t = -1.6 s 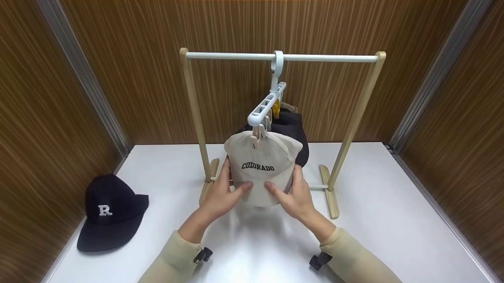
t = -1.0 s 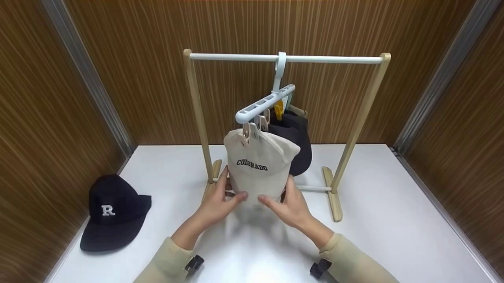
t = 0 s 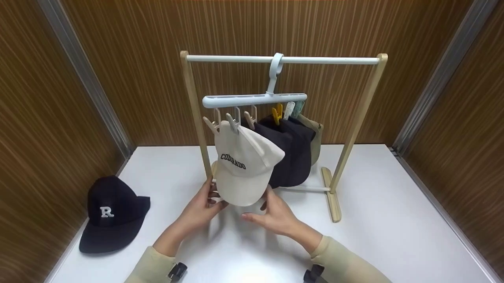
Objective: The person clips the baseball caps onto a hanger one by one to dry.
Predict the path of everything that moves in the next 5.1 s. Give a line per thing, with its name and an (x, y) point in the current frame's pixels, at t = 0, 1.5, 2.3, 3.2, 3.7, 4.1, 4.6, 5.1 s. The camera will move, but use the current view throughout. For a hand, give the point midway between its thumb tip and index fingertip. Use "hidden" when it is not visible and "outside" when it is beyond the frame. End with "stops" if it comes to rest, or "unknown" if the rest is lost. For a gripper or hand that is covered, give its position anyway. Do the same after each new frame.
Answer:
navy cap with white R: (113, 215) (113, 215) (113, 215) (113, 215) (113, 215) (113, 215) (113, 215) (101, 179)
cream Colorado cap: (244, 163) (235, 155) stops
left hand: (226, 184) (186, 175) (160, 168) (143, 157) (135, 151) (132, 151) (129, 154) (128, 154)
right hand: (254, 198) (218, 203) (207, 201) (193, 194) (187, 191) (183, 188) (177, 187) (175, 186)

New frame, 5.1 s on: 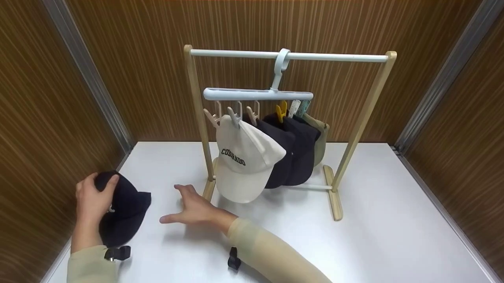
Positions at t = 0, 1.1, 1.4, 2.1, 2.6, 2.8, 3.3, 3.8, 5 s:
navy cap with white R: (121, 211) (115, 205) (116, 205) (121, 205) (125, 207) (127, 207) (129, 210) (133, 213) (142, 217)
left hand: (109, 173) (106, 175) (110, 176) (119, 178) (125, 179) (128, 179) (134, 182) (138, 184) (148, 189)

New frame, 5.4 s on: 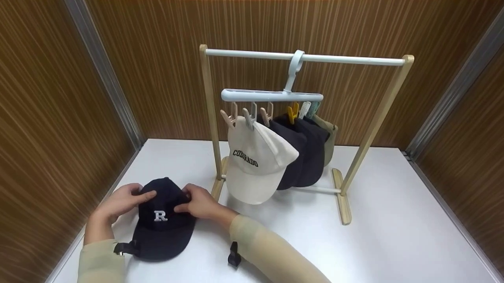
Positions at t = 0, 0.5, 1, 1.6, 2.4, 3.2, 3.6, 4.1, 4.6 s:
navy cap with white R: (163, 219) (170, 218) (177, 215) (183, 208) (182, 201) (185, 193) (188, 192) (194, 191) (200, 189)
left hand: (157, 193) (158, 193) (163, 190) (167, 185) (169, 174) (172, 165) (176, 162) (183, 158) (189, 155)
right hand: (182, 202) (190, 202) (194, 198) (195, 187) (192, 181) (197, 171) (200, 169) (207, 168) (213, 166)

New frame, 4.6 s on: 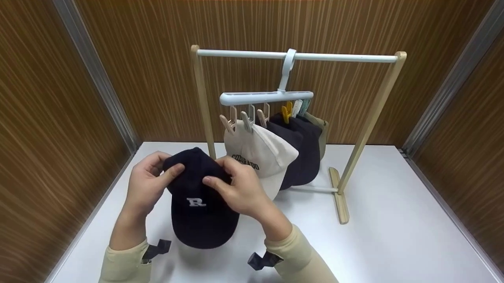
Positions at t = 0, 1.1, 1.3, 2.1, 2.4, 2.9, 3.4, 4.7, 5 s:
navy cap with white R: (201, 198) (211, 195) (214, 195) (222, 194) (225, 194) (231, 192) (236, 190) (247, 190) (249, 191)
left hand: (185, 164) (197, 160) (200, 160) (209, 159) (212, 159) (219, 157) (224, 155) (236, 156) (239, 157)
right hand: (212, 173) (223, 171) (225, 170) (233, 171) (237, 171) (244, 169) (249, 166) (261, 166) (264, 167)

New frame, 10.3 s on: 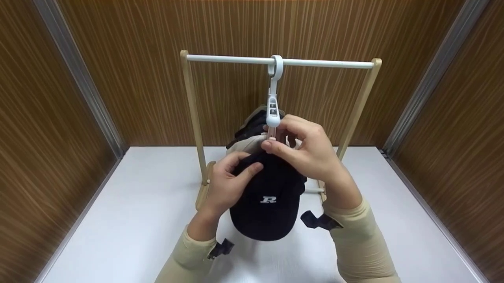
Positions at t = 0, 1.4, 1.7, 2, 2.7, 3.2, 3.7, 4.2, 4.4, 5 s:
left hand: (264, 163) (251, 163) (251, 165) (251, 164) (255, 160) (256, 157) (257, 160) stops

